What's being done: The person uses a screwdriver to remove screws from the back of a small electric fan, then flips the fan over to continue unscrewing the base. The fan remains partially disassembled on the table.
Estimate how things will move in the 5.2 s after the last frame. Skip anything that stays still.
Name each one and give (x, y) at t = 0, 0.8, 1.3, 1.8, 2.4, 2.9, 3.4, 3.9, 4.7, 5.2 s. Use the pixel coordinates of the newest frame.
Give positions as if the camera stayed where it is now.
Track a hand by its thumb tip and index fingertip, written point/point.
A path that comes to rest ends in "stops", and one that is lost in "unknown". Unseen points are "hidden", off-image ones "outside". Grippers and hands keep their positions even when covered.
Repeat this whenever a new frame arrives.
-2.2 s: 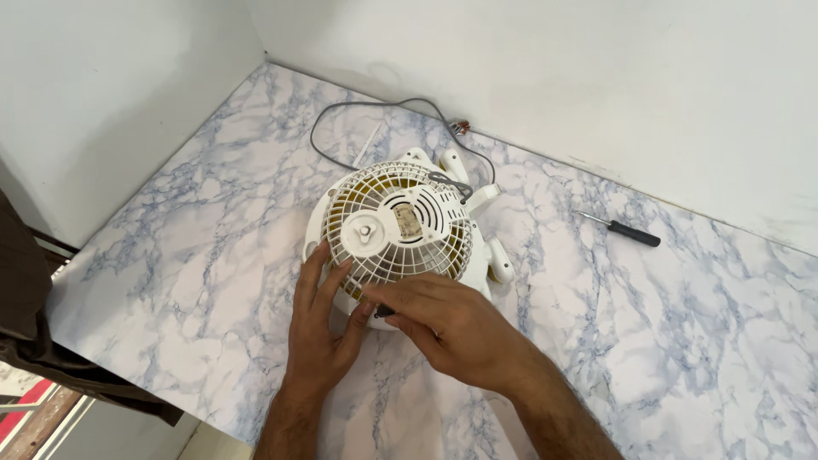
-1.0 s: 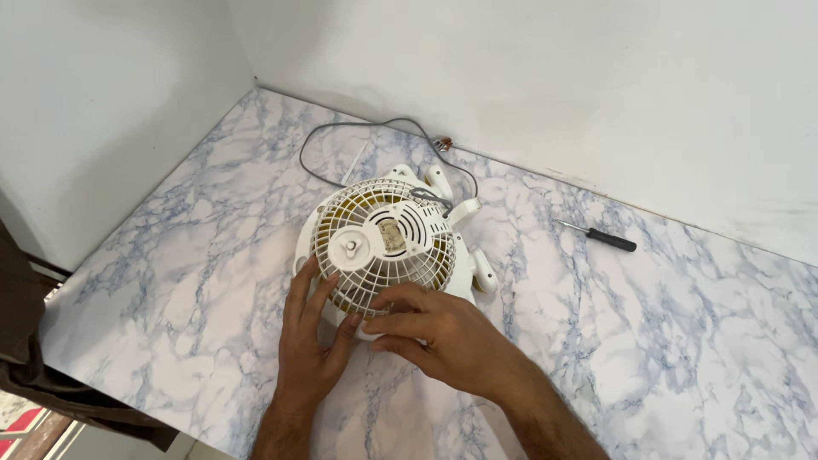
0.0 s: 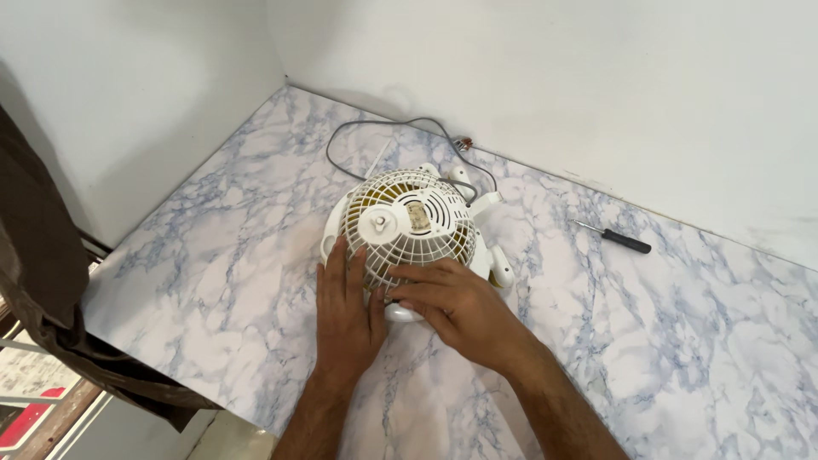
small white and yellow electric fan: (409, 233) (409, 232) (411, 231) (410, 239) (409, 240) (409, 232) (407, 232) (408, 201) (440, 243) (423, 236)
black-handled screwdriver: (389, 295) (394, 294) (399, 295) (486, 246) (530, 248) (519, 245) hidden hidden hidden hidden
left hand: (379, 290)/(358, 249) (380, 285)/(361, 246) (381, 283)/(362, 244) (382, 285)/(363, 247) (362, 279)/(350, 242) (341, 275)/(320, 243) (356, 279)/(331, 250) (359, 269)/(320, 227) (364, 265)/(337, 226) (353, 266)/(316, 226)
right hand: (412, 308)/(390, 293) (399, 309)/(384, 282) (405, 296)/(388, 279) (496, 239)/(490, 208) (530, 254)/(522, 241) (520, 252)/(518, 240) (489, 225)/(491, 210) (521, 205)/(510, 213) (500, 233)/(497, 219) (505, 219)/(499, 216)

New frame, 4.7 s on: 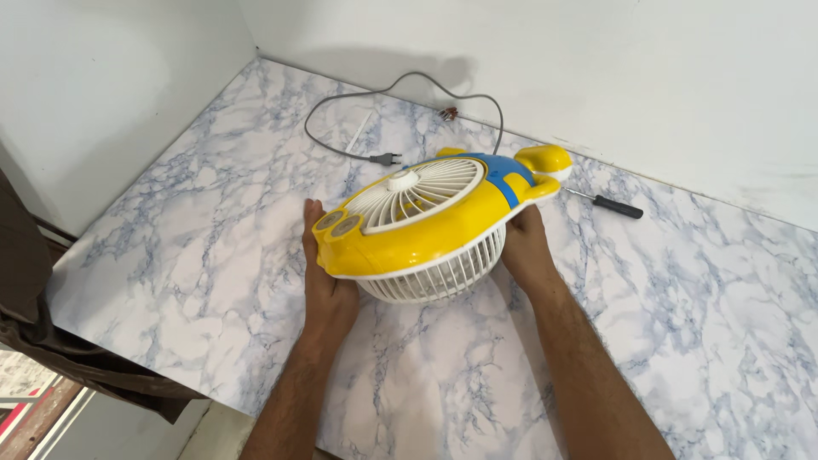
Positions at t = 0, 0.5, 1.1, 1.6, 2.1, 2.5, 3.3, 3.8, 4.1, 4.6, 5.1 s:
small white and yellow electric fan: (424, 220) (407, 212) (378, 162) (377, 173) (381, 185) stops
left hand: (345, 245)/(314, 204) (333, 246)/(291, 205) (314, 229)/(285, 196) (323, 230)/(297, 200) (328, 234)/(295, 212) (337, 237)/(311, 207) (363, 285)/(354, 266) (357, 289)/(364, 276) (366, 284)/(366, 279) (397, 266)/(387, 230) (375, 258)/(384, 238)
right hand: (486, 209)/(483, 195) (492, 192)/(485, 190) (500, 173)/(488, 162) (473, 164)/(474, 141) (461, 156)/(459, 138) (462, 155)/(460, 137) (458, 161)/(463, 133) (457, 180)/(462, 152) (464, 184)/(468, 160) (412, 262)/(403, 248) (426, 265)/(422, 253)

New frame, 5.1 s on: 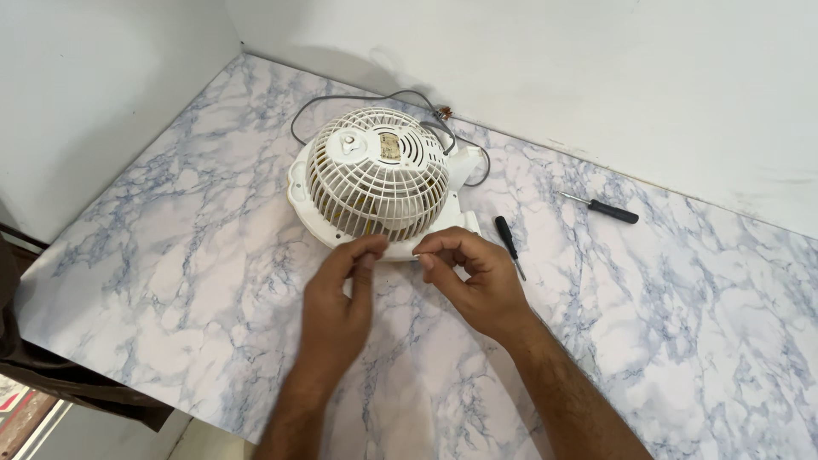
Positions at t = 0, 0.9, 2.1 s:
small silver screw: (417, 256) (441, 244) (529, 219)
left hand: (372, 258)/(382, 238) (347, 293)/(343, 290) (501, 236)/(505, 230)
right hand: (424, 265)/(420, 253) (447, 252)/(463, 221) (536, 220)/(528, 214)

